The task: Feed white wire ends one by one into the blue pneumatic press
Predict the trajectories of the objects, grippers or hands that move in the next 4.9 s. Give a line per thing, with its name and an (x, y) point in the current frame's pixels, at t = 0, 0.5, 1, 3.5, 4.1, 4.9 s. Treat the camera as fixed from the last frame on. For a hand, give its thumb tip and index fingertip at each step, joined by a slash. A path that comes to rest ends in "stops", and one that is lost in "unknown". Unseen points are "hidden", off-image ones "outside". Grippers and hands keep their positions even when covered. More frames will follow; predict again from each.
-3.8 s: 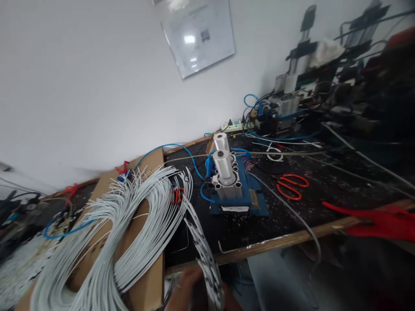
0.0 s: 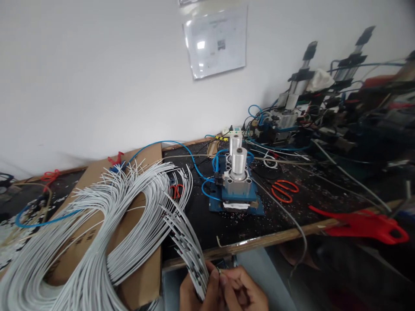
bundle of white wires: hidden hidden (170, 235) (203, 265) (207, 268) (201, 285)
single white wire: hidden hidden (240, 267) (234, 296) (239, 310) outside

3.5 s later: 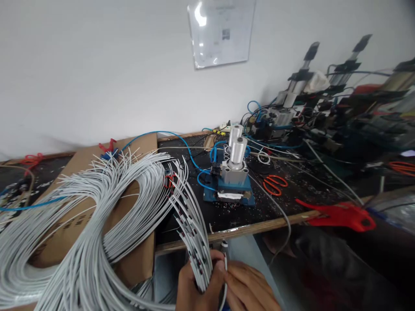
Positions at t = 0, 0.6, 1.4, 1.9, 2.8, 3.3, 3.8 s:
bundle of white wires: (197, 246) (201, 250) (195, 264) (191, 273) (215, 263) hidden hidden
single white wire: (226, 272) (229, 285) (226, 289) (223, 294) hidden hidden hidden
single white wire: hidden hidden hidden hidden hidden (230, 258) (231, 287)

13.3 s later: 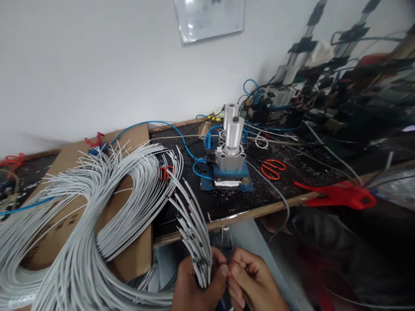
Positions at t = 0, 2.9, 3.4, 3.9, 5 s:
bundle of white wires: (198, 246) (191, 241) (177, 216) (179, 191) (186, 183)
single white wire: (228, 268) (219, 255) (231, 239) (233, 205) (232, 202)
left hand: (228, 265)/(224, 266) (226, 243)/(218, 252) (208, 218)/(205, 223) (211, 186)/(205, 192) (218, 178)/(214, 186)

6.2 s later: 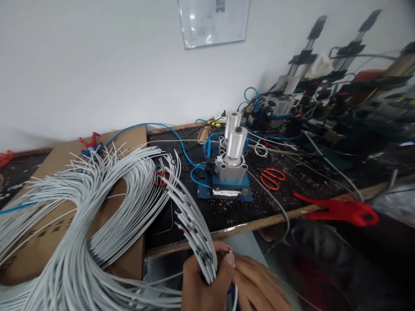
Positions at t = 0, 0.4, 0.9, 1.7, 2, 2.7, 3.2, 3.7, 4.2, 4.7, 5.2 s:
bundle of white wires: (200, 242) (198, 259) (217, 257) (199, 264) (205, 268) (202, 273) (200, 271) (198, 268) (193, 229) (176, 208) (174, 205)
single white wire: (233, 272) (236, 295) hidden hidden hidden hidden hidden hidden hidden hidden hidden
single white wire: hidden hidden (247, 309) (241, 292) outside (230, 301) (238, 300) (232, 302) (228, 273) (230, 217) (241, 225)
left hand: (239, 249)/(230, 250) (235, 270)/(228, 269) (244, 305)/(233, 277) (235, 288)/(226, 286) (226, 294)/(226, 287) (230, 298)/(228, 300) unknown
right hand: (243, 281)/(236, 269) (247, 307)/(239, 299) (250, 292)/(239, 293) (246, 276)/(233, 292) (244, 296)/outside (228, 303)/outside (232, 290)/outside unknown

